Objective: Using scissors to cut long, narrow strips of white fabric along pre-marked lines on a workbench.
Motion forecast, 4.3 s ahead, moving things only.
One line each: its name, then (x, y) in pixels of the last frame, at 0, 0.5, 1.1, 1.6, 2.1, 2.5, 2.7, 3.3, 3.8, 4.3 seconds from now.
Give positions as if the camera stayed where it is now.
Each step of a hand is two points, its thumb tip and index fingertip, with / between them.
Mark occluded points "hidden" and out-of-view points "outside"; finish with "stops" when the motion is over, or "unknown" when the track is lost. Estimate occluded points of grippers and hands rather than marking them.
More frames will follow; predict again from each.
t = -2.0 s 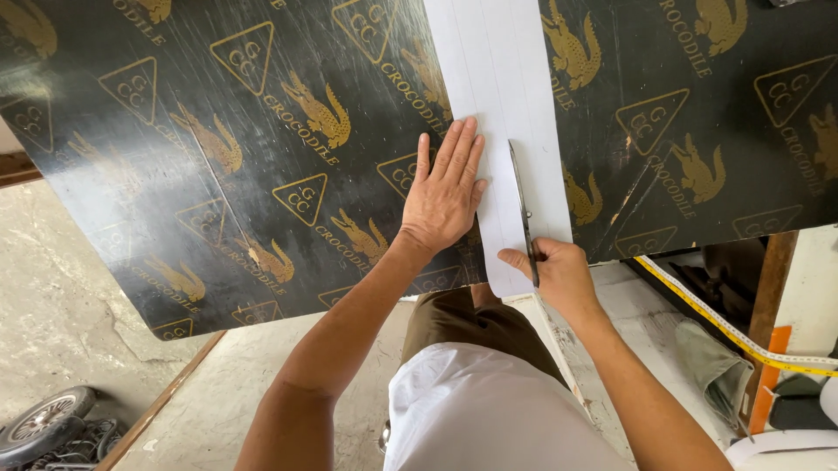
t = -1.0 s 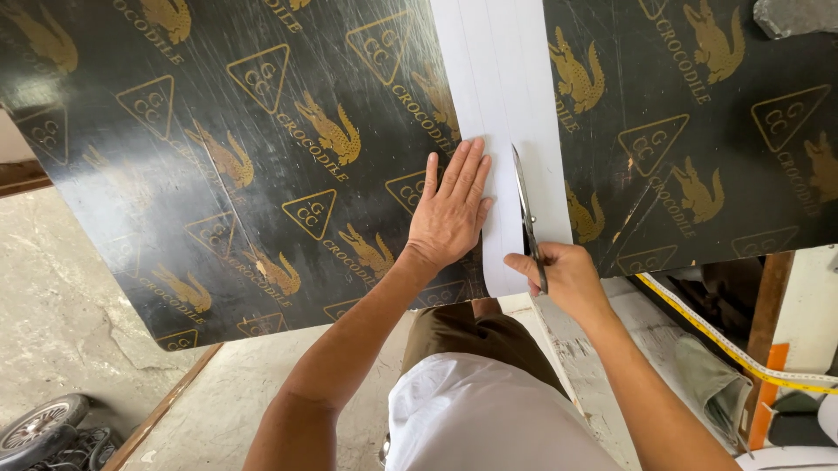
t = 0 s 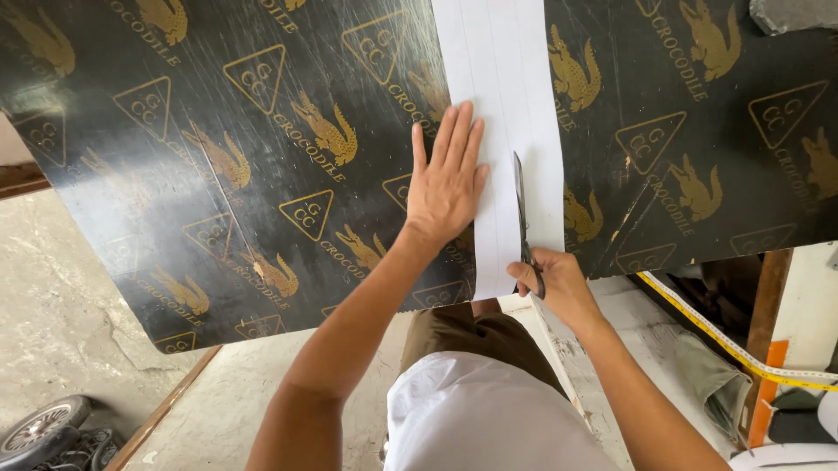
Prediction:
metal scissors with black handles: (522, 226) (525, 234) (524, 235) (526, 232) (524, 222) (523, 216) (520, 203) (516, 186) (514, 174) (521, 218)
left hand: (487, 165)/(481, 119) (487, 173)/(485, 126) (487, 174)/(484, 128) (489, 187)/(486, 142) (490, 188)/(487, 143) (490, 187)/(487, 143) (490, 188)/(488, 143) (491, 188)/(487, 144) (491, 188)/(488, 144) (497, 239)/(498, 199)
right hand: (505, 261)/(521, 287) (500, 270)/(522, 290) (502, 272)/(524, 294) (500, 270)/(527, 287) (501, 260)/(527, 281) (499, 253)/(525, 276) (493, 241)/(518, 265) (489, 223)/(515, 248) (487, 210)/(513, 238) (497, 256)/(526, 278)

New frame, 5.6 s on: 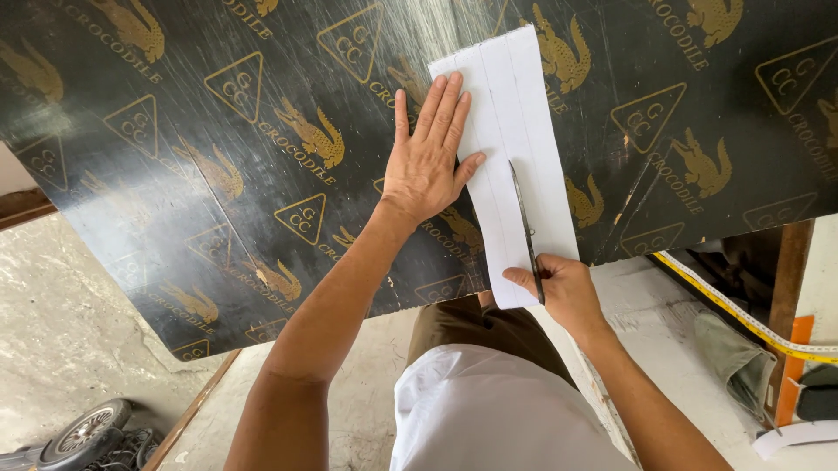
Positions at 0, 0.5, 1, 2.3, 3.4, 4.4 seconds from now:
metal scissors with black handles: (528, 233) (524, 217) (520, 201) (514, 176) (503, 142) outside
left hand: (488, 155)/(468, 92) (487, 154)/(469, 91) (487, 154)/(469, 91) (486, 154)/(470, 91) (486, 154)/(470, 91) (554, 120)/(562, 45)
right hand: (505, 273)/(550, 292) (500, 258)/(543, 275) (494, 244)/(532, 261) (491, 218)/(523, 242) (481, 185)/(511, 209) outside

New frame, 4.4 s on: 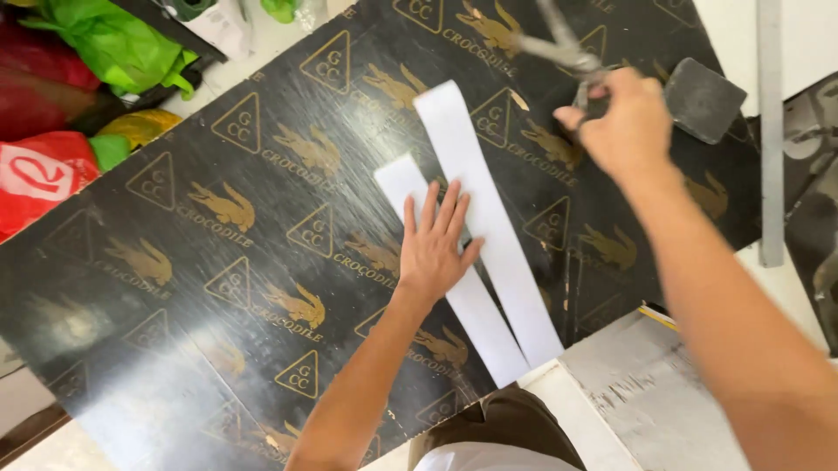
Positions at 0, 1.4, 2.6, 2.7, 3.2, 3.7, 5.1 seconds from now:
metal scissors with black handles: (576, 63) (413, 217) (562, 392) (560, 402) (601, 449) outside outside
white fabric strip with marked lines: (456, 277) (401, 249) (420, 281) (402, 276) (373, 311) (445, 332) (456, 359)
left hand: (483, 242)/(469, 191) (420, 368)/(440, 381) (501, 395)/(488, 371) (485, 396)/(472, 374) (489, 450)/(483, 426) outside outside
right hand: (559, 114)/(595, 95) (388, 260)/(415, 247) (540, 444)/(541, 425) (536, 458)/(548, 449) outside outside outside

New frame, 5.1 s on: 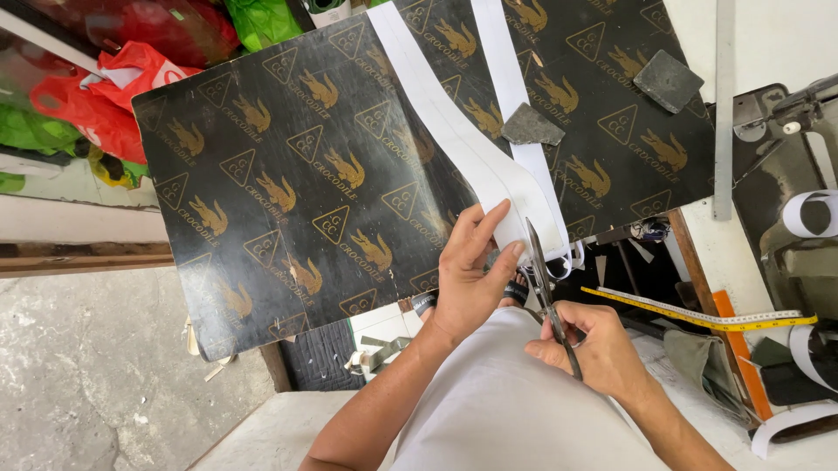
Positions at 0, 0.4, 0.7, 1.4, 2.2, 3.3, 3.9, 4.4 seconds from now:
white fabric strip with marked lines: (461, 141) (462, 145) (462, 143) (468, 149) (475, 158) (488, 163) (494, 170) (493, 176)
left hand: (518, 246)/(506, 207) (516, 249)/(505, 211) (517, 252)/(503, 211) (518, 248)/(500, 204) (522, 262)/(506, 214) (527, 253)/(509, 201) (524, 254)/(502, 199) (523, 261)/(503, 205)
right hand: (529, 349)/(553, 349) (527, 351)/(554, 352) (527, 345)/(566, 360) (527, 348)/(575, 360) (526, 343)/(570, 360) (528, 339)/(579, 355) stops

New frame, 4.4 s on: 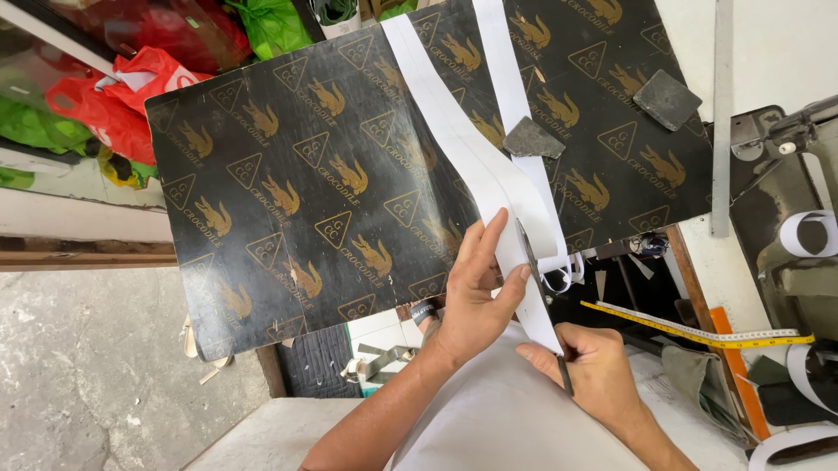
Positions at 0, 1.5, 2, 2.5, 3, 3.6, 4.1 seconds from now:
white fabric strip with marked lines: (495, 186) (509, 187) (517, 198) (516, 203) (520, 205) (527, 213) (528, 217)
left hand: (522, 269)/(503, 214) (532, 263)/(520, 208) (531, 262)/(515, 208) (529, 265)/(515, 211) (528, 254)/(507, 198) (537, 265)/(520, 205) (528, 252)/(513, 200)
right hand: (522, 349)/(574, 369) (535, 349)/(574, 368) (538, 355)/(546, 365) (547, 352)/(537, 361) (527, 355)/(538, 360) (535, 354)/(535, 349) (541, 353)/(541, 358)

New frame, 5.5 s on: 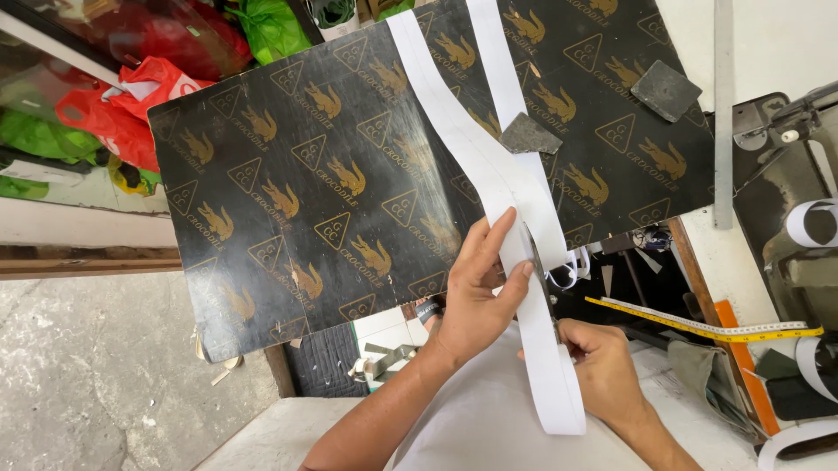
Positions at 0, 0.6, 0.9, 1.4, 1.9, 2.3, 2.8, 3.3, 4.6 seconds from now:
white fabric strip with marked lines: (524, 230) (522, 232) (526, 233) (525, 233) (525, 231) (527, 236) (523, 235) (522, 243) (533, 266)
left hand: (526, 266)/(512, 214) (512, 244)/(511, 214) (524, 261)/(511, 207) (527, 259)/(516, 203) (519, 239)/(510, 197) (531, 261)/(517, 201) (528, 262)/(513, 201) (522, 243)/(507, 196) (530, 258)/(519, 207)
right hand: (521, 355)/(563, 365) (549, 351)/(579, 371) (520, 354)/(562, 364) (525, 347)/(562, 363) (549, 350)/(581, 365) (524, 348)/(563, 360) (527, 344)/(550, 360) (545, 345)/(577, 362) (526, 351)/(539, 350)

